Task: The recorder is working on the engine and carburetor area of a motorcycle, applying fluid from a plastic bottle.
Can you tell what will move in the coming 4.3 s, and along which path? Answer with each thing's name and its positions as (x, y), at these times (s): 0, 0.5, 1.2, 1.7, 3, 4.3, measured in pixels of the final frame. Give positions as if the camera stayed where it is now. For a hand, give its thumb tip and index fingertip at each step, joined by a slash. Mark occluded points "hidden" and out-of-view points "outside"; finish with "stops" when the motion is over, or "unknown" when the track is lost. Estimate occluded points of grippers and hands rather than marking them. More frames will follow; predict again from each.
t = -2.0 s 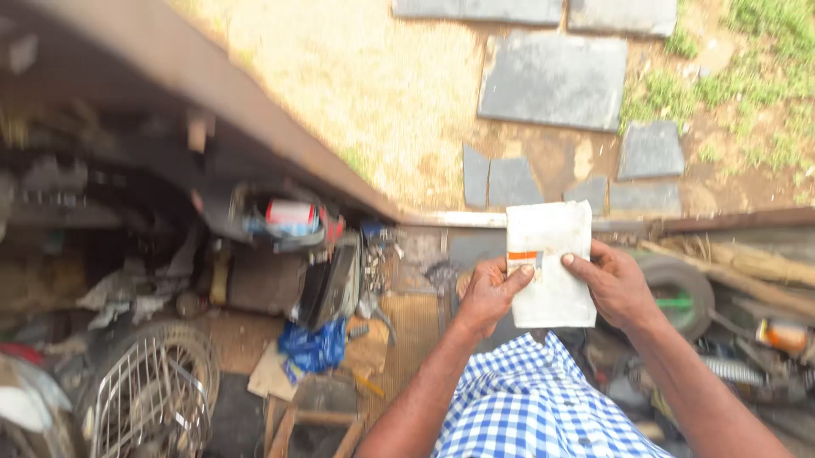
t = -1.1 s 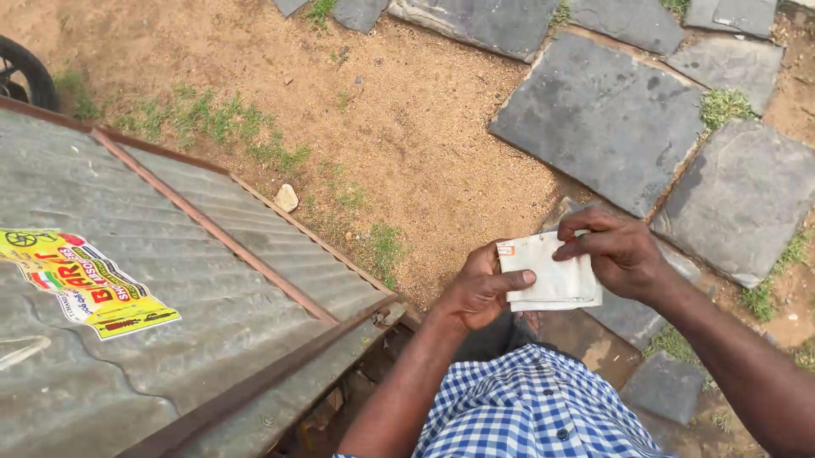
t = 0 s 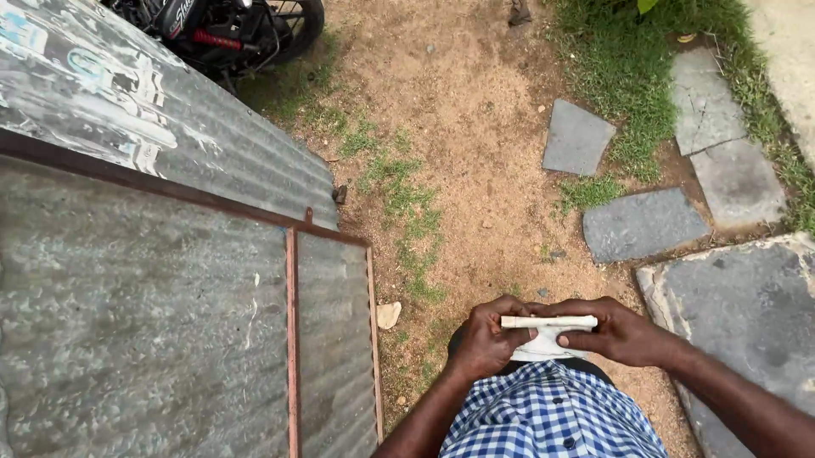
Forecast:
white plastic packet with orange label: (548, 333) (470, 12) outside outside outside outside
left hand: (538, 336)/(534, 326) outside outside outside outside outside
right hand: (560, 343)/(538, 314) (502, 31)/(475, 25) outside outside outside outside

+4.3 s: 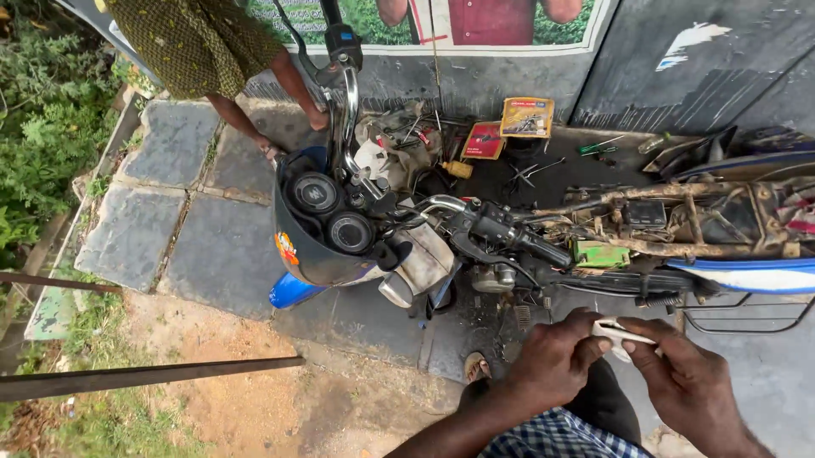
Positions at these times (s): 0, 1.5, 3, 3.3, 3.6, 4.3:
white plastic packet with orange label: (620, 336) (467, 191) outside outside outside outside
left hand: (610, 341)/(606, 327) (501, 201)/(483, 200) unknown
right hand: (630, 347)/(627, 323) (468, 188)/(464, 189) outside outside outside outside

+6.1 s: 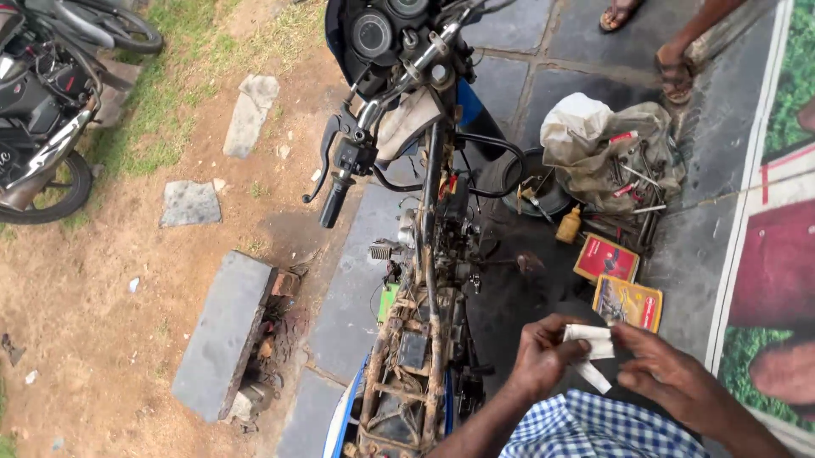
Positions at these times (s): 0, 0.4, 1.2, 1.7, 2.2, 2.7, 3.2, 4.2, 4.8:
white plastic packet with orange label: (588, 346) (553, 196) (492, 176) (478, 184) (482, 153) (486, 160) (476, 152) hidden hidden
left hand: (581, 348)/(583, 329) (552, 203)/(546, 204) (495, 181)/(496, 183) (473, 183)/(479, 187) (479, 161)/(486, 162) (481, 193)/(471, 192) (463, 195)/(450, 190) (459, 180)/(454, 177) (460, 184)/(459, 185)
right hand: (630, 368)/(623, 329) (563, 207)/(554, 201) (495, 179)/(489, 174) (479, 175)/(479, 185) (481, 153)/(479, 155) (486, 157)/(483, 156) (475, 151)/(471, 148) (471, 181)/(464, 180) (460, 174)/(452, 169)

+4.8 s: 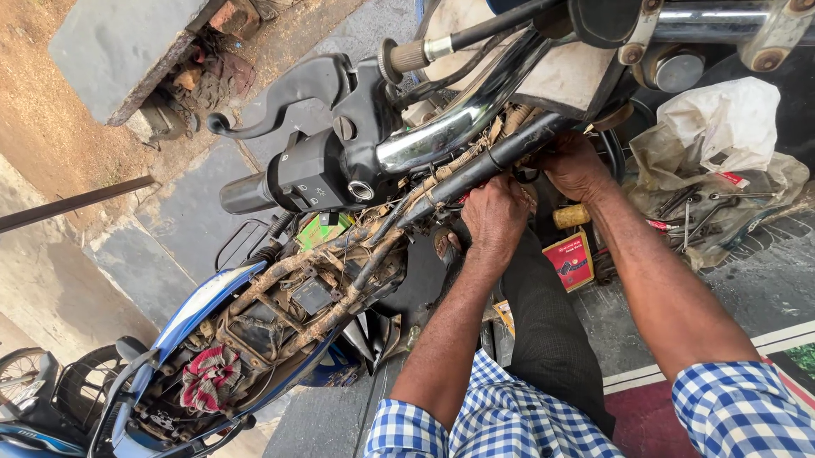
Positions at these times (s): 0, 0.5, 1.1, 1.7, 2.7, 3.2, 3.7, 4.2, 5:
left hand: (513, 184)/(510, 178) (510, 181)/(504, 187) (514, 183)/(506, 190) (512, 189)/(508, 187) (497, 209)/(489, 182) (498, 198)/(495, 180) (451, 189)/(440, 168) (473, 179)/(465, 158) (471, 171)/(470, 171)
right hand: (526, 161)/(526, 142) (537, 162)/(535, 140) (537, 163)/(535, 146) (525, 167)/(523, 155) (528, 169)/(524, 143) (533, 179)/(527, 156) (531, 171)/(521, 157) (532, 176)/(529, 165) (540, 165)/(528, 156)

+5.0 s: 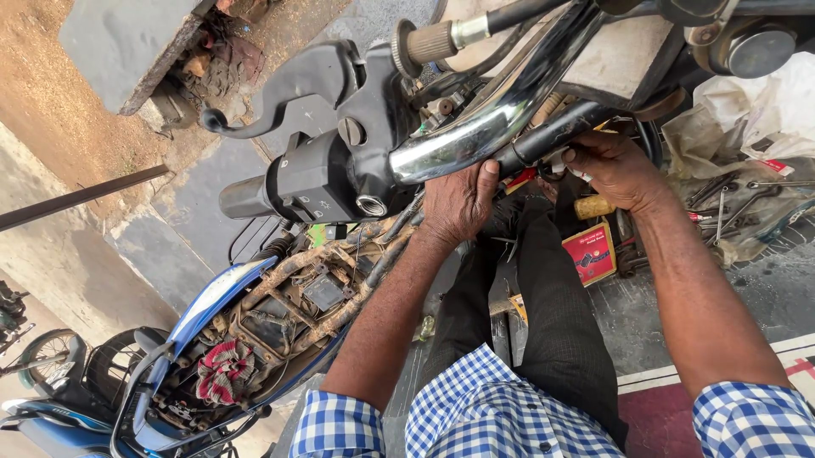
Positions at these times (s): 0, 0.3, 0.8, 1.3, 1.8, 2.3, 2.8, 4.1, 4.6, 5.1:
left hand: (492, 164)/(491, 163) (494, 165)/(489, 148) (498, 170)/(489, 149) (532, 178)/(513, 120) (524, 172)/(515, 115) (524, 172)/(514, 121) (524, 178)/(516, 124) (525, 175)/(524, 168) (527, 172)/(522, 164) (527, 170)/(522, 173)
right hand: (568, 156)/(555, 146) (554, 162)/(549, 156) (553, 162)/(549, 155) (556, 154)/(551, 137) (545, 152)/(543, 131) (560, 149)/(558, 132) (549, 158)/(554, 130) (544, 158)/(543, 129) (556, 166)/(560, 132) (552, 168)/(556, 144)

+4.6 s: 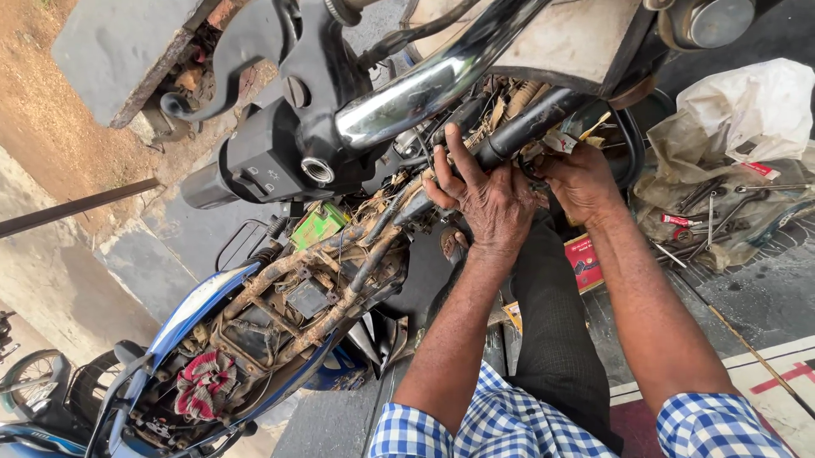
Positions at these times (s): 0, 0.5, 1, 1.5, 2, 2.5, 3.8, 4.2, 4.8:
white plastic packet with orange label: (559, 142) (558, 141) (556, 140) (560, 141) (561, 142) (559, 139) (544, 150) stops
left hand: (511, 170)/(506, 163) (511, 169)/(507, 172) (511, 176)/(507, 173) (514, 179)/(506, 175) (514, 180)/(505, 172) (508, 182)/(502, 168) (358, 396)/(348, 376) (329, 307)/(315, 279) (454, 254)/(426, 205)
right hand: (541, 165)/(544, 132) (538, 169)/(541, 145) (534, 149)/(537, 129) (537, 156)/(539, 130) (534, 155)/(535, 130) (542, 154)/(539, 129) unknown

